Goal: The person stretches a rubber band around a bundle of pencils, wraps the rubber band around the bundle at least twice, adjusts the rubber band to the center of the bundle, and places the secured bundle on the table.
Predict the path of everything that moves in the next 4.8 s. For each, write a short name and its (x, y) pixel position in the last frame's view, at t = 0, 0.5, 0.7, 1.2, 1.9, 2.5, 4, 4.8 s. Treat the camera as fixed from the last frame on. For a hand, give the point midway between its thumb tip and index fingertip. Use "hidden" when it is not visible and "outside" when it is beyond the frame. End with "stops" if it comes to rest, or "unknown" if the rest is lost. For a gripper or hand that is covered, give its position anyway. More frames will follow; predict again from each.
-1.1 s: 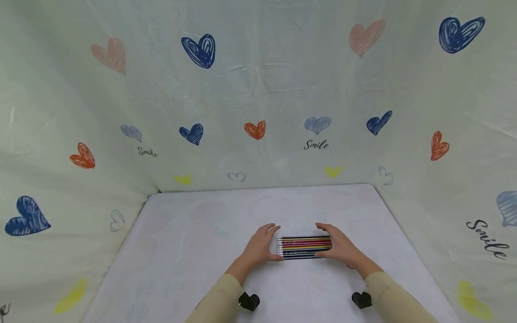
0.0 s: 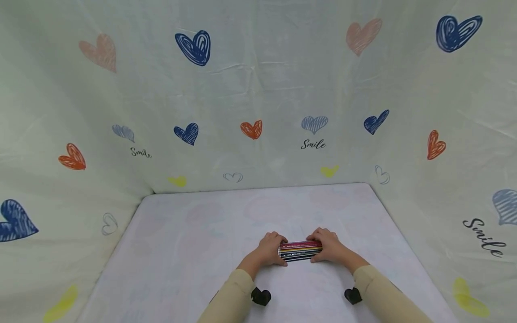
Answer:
bundle of colored pencils: (300, 250) (300, 253) (300, 253) (299, 255) (299, 255) (298, 260) (283, 255) (269, 248)
left hand: (285, 256) (284, 260) (284, 260) (284, 263) (284, 264) (282, 268) (272, 274) (265, 268)
right hand: (306, 253) (307, 256) (307, 256) (308, 259) (309, 261) (311, 265) (290, 266) (278, 251)

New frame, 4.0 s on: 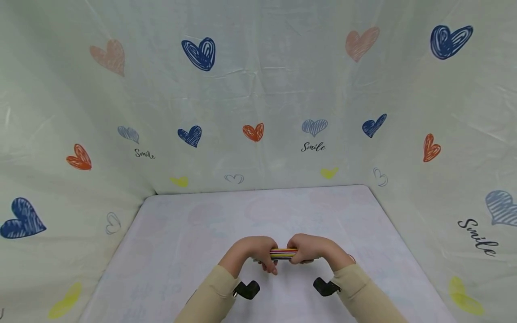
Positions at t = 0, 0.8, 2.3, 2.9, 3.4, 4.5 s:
bundle of colored pencils: (284, 254) (270, 247) (273, 249) (277, 250) (276, 251) (255, 255)
left hand: (273, 273) (266, 266) (266, 267) (267, 266) (266, 267) (245, 270)
right hand: (291, 265) (278, 250) (279, 246) (285, 247) (284, 249) (342, 256)

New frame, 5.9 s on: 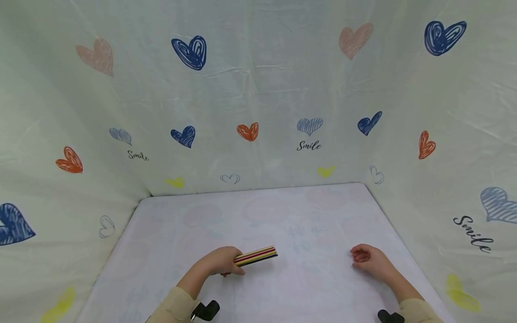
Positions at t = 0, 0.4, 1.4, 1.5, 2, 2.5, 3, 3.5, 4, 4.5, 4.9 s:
bundle of colored pencils: (250, 257) (250, 257) (256, 257) (257, 256) (262, 254) (267, 251) (264, 250) (265, 250) (267, 249) (266, 241) (265, 234)
red rubber band: (359, 257) (355, 253) (323, 252) (317, 251) (310, 249) (306, 239) (299, 237) (293, 240) (287, 244) stops
left hand: (240, 274) (241, 274) (247, 272) (247, 272) (253, 269) (258, 268) (255, 266) (255, 267) (258, 264) (256, 256) (256, 250)
right hand: (352, 262) (352, 254) (324, 250) (321, 250) (312, 246) (304, 240) (298, 240) (285, 243) (282, 249) (286, 246) (283, 253)

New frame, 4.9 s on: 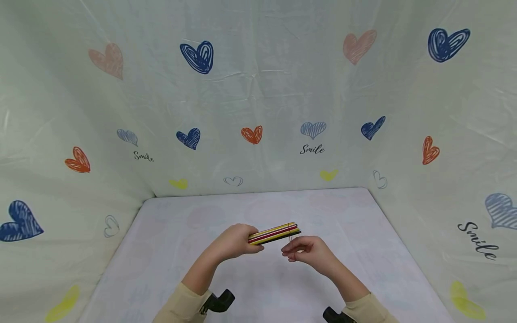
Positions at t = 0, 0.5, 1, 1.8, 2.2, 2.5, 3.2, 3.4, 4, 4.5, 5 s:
red rubber band: (291, 242) (293, 246) (294, 243) (302, 237) (303, 227) (300, 224) (297, 237) (297, 240) (295, 245) (293, 244) (293, 241)
left hand: (259, 251) (263, 253) (264, 254) (269, 253) (269, 251) (264, 251) (257, 251) (257, 252) (255, 253) (256, 252) (260, 257)
right hand: (285, 256) (285, 266) (284, 253) (300, 234) (305, 225) (304, 224) (299, 235) (298, 240) (295, 250) (291, 249) (295, 243)

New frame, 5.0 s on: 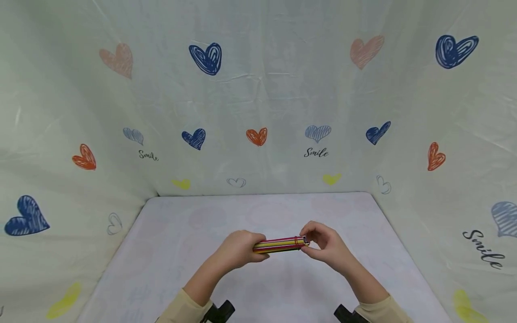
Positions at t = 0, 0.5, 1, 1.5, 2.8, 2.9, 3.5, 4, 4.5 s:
left hand: (263, 258) (262, 263) (262, 261) (263, 261) (267, 263) (268, 262) (272, 264) (266, 255) (262, 245)
right hand: (299, 245) (296, 248) (294, 248) (290, 248) (288, 250) (287, 250) (285, 253) (289, 249) (288, 245)

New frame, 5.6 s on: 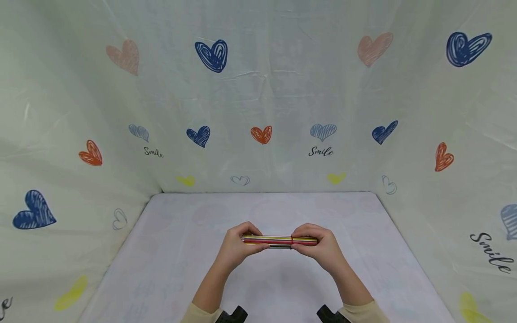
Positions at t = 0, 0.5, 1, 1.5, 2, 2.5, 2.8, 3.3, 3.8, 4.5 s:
bundle of colored pencils: (279, 241) (280, 245) (280, 245) (279, 244) (279, 244) (276, 240) (275, 241) (275, 241) (276, 241) (272, 230)
red rubber band: (292, 242) (289, 245) (289, 245) (290, 244) (288, 244) (284, 241) (285, 241) (282, 241) (277, 242) (270, 230)
left hand: (262, 244) (265, 248) (265, 249) (268, 247) (271, 249) (265, 243) (267, 244) (270, 247) (264, 244) (251, 225)
right hand: (289, 244) (284, 247) (290, 250) (287, 248) (284, 249) (284, 247) (282, 247) (273, 250) (285, 246) (296, 233)

